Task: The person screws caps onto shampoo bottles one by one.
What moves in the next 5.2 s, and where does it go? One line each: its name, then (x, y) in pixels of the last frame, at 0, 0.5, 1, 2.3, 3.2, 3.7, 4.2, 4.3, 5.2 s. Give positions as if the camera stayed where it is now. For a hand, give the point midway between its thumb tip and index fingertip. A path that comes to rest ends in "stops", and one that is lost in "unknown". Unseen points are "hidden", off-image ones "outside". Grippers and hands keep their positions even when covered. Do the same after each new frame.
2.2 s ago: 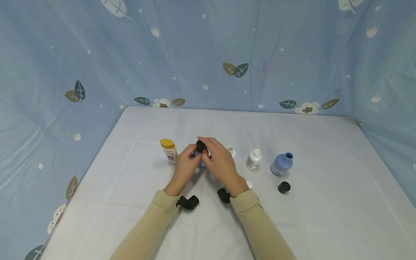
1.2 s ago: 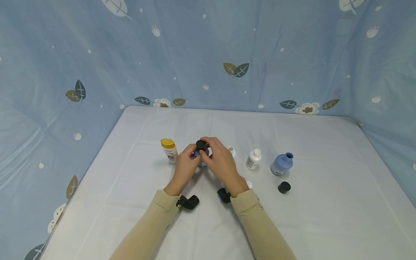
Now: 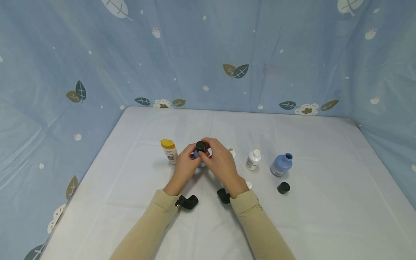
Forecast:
small white bottle cap: hidden hidden hidden (224, 184) (224, 184) (224, 184) (223, 182) (223, 181) (234, 165)
left hand: (203, 149) (203, 150) (205, 150) (208, 143) (227, 152) (232, 152) stops
right hand: (199, 147) (198, 148) (198, 146) (228, 132) (228, 178) (221, 183) (221, 185) (223, 184) (231, 167)

